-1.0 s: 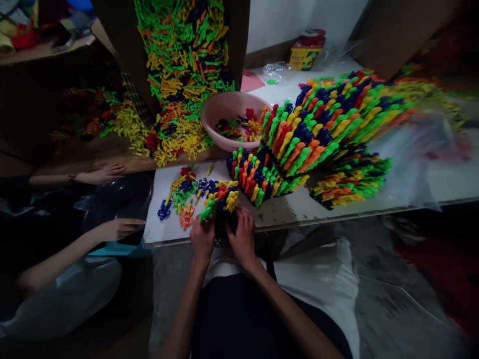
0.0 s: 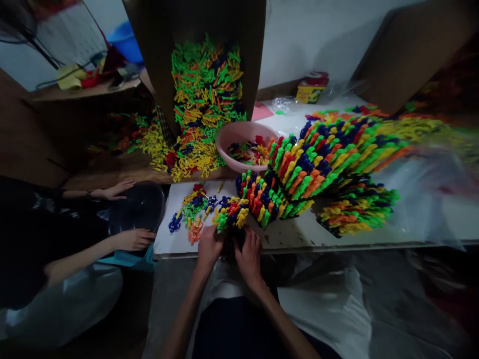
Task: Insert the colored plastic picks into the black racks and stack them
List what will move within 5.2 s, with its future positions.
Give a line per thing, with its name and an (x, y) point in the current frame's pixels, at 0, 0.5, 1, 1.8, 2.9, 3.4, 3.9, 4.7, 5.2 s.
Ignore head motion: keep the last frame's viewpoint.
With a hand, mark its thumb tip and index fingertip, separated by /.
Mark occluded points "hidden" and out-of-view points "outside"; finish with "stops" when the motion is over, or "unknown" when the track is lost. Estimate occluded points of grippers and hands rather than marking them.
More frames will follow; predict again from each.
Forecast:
bunch of dark blue picks: (212, 202) (202, 200) (212, 223) (227, 232) hidden hidden hidden hidden hidden
bunch of orange picks: (195, 231) (195, 231) (195, 231) (195, 231) (195, 231) (203, 209) (245, 238) (239, 236) (237, 243)
left hand: (222, 231)/(221, 227) (208, 208)/(207, 209) (218, 246)/(216, 240) (229, 237)/(226, 243) (215, 233)/(216, 230) (201, 214)/(196, 216) (236, 247)/(238, 245) (234, 241)/(237, 236) (235, 246)/(237, 238)
right hand: (236, 235)/(242, 224) (237, 237)/(242, 224) (234, 239)/(241, 227) (238, 241)/(242, 229) (235, 226)/(231, 221) (244, 251)/(244, 239) (247, 242)/(248, 231) (243, 239)/(239, 230) (243, 252)/(239, 243)

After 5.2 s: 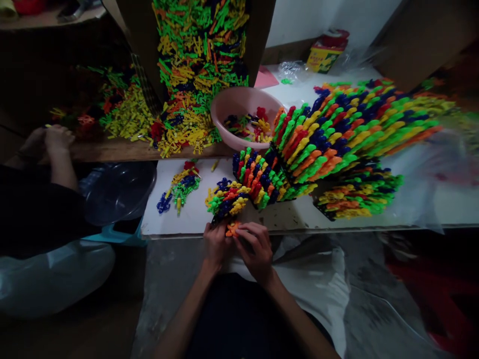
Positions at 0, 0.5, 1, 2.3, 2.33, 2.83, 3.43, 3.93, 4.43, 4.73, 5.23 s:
partly filled black rack: (227, 208) (228, 208) (227, 206) (220, 215) (220, 215) (222, 212) (225, 209) stops
bunch of orange picks: (232, 229) (234, 220) (234, 223) (235, 208) stops
bunch of yellow picks: hidden hidden (211, 198) (210, 198) (210, 198) (192, 202) (190, 196) (196, 216) (275, 252) (284, 256) (277, 284)
left hand: (229, 229)/(230, 221) (229, 226)/(229, 228) (227, 227)/(229, 224) (219, 187)/(213, 186) (219, 186)/(213, 185) (176, 205)/(174, 202) (166, 219)/(169, 216) (178, 231)/(176, 221) (257, 255)/(252, 246) (265, 250)/(259, 246) (256, 273)/(252, 276)
right hand: (238, 238)/(235, 230) (238, 225)/(237, 216) (237, 225)/(236, 218) (237, 221)/(242, 210) (239, 223)/(245, 213) (204, 234)/(200, 232) (190, 198)/(190, 198) (204, 217)/(204, 212) (278, 258)/(270, 250) (286, 264)/(277, 254) (281, 284)/(273, 274)

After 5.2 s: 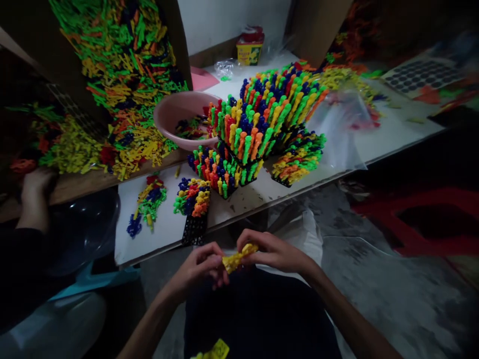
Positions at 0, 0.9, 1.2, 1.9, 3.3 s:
bunch of yellow picks: (238, 258) (200, 249) (172, 228) (179, 213) (171, 223)
left hand: (223, 257)/(224, 261) (195, 262)/(199, 263) (182, 228)/(179, 227) (186, 214)/(185, 215) (179, 222)/(180, 221)
right hand: (241, 257)/(236, 251) (212, 237)/(192, 241) (196, 209)/(185, 201) (189, 203)/(181, 194) (228, 199)/(246, 180)

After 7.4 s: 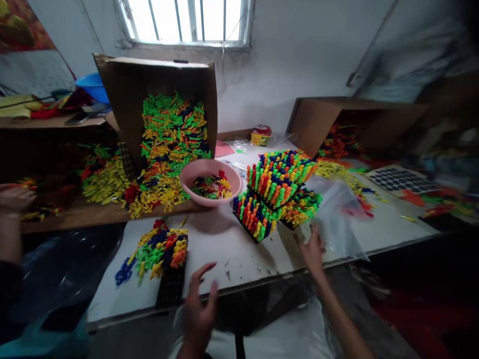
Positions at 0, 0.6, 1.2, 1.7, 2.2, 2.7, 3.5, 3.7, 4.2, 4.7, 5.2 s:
partly filled black rack: (173, 261) (200, 240) (222, 244) (224, 242) (224, 242) (223, 246) (225, 243) stops
bunch of red picks: (159, 224) (159, 224) (159, 224) (159, 224) (172, 224) (202, 258) (216, 250) (216, 250) (216, 252) (217, 250) (218, 254)
left hand: (211, 279)/(208, 261) (209, 279)/(211, 260) (187, 220)/(186, 219) (174, 234)/(175, 223) (181, 225)/(176, 225) (199, 281)/(198, 279) (220, 256)/(216, 259) (219, 256)/(216, 262) (219, 258)/(217, 265) (219, 258)/(216, 265) (219, 262)/(218, 264)
right hand: (294, 232)/(310, 224) (216, 275)/(210, 258) (231, 291)/(222, 272) (227, 292)/(222, 273) (228, 292)/(222, 272) (218, 292)/(223, 271) (222, 281)/(217, 275) (218, 284)/(215, 277) (220, 285)/(215, 277) (221, 287)/(215, 281) (222, 287)/(216, 277)

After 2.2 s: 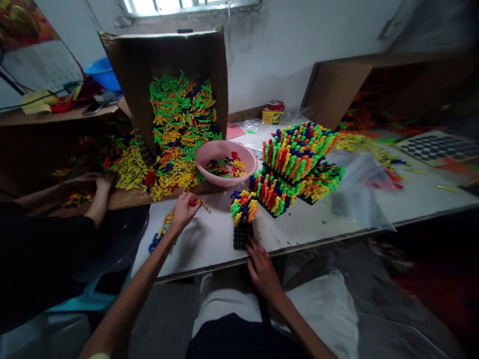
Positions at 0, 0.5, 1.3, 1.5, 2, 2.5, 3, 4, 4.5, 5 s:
bunch of red picks: (193, 202) (226, 229) (236, 224) (236, 224) (237, 225) (237, 223) (239, 226) (240, 223) hidden hidden
bunch of dark blue picks: hidden (180, 217) (180, 217) (180, 217) (180, 217) (180, 217) (180, 217) (206, 204) (242, 233) (254, 228)
left hand: (202, 202)/(197, 202) (226, 247)/(224, 246) (241, 229)/(237, 232) (240, 229)/(237, 234) (241, 230)/(238, 237) (240, 231)/(237, 237) (241, 234)/(240, 236) (205, 206)/(208, 208) (241, 240)/(239, 235) (241, 257)/(245, 245)
right hand: (251, 258)/(245, 242) (243, 256)/(246, 240) (245, 249)/(240, 245) (242, 252)/(237, 246) (244, 253)/(238, 247) (245, 255)/(238, 249) (245, 254)/(239, 246) (244, 248)/(242, 242) (246, 248)/(243, 248) (251, 231)/(250, 233)

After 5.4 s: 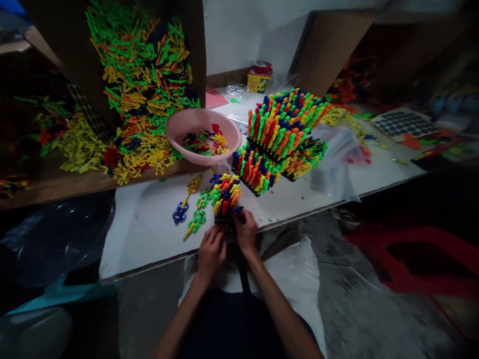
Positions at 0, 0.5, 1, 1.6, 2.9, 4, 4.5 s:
bunch of green picks: (196, 222) (196, 222) (196, 222) (199, 225) (212, 202) (218, 217) (220, 215)
left hand: (222, 240)/(228, 229) (222, 241)/(228, 229) (209, 237)/(213, 225) (207, 228)/(202, 228) (212, 219)/(213, 212) (221, 222)/(219, 221) (223, 218)/(219, 222)

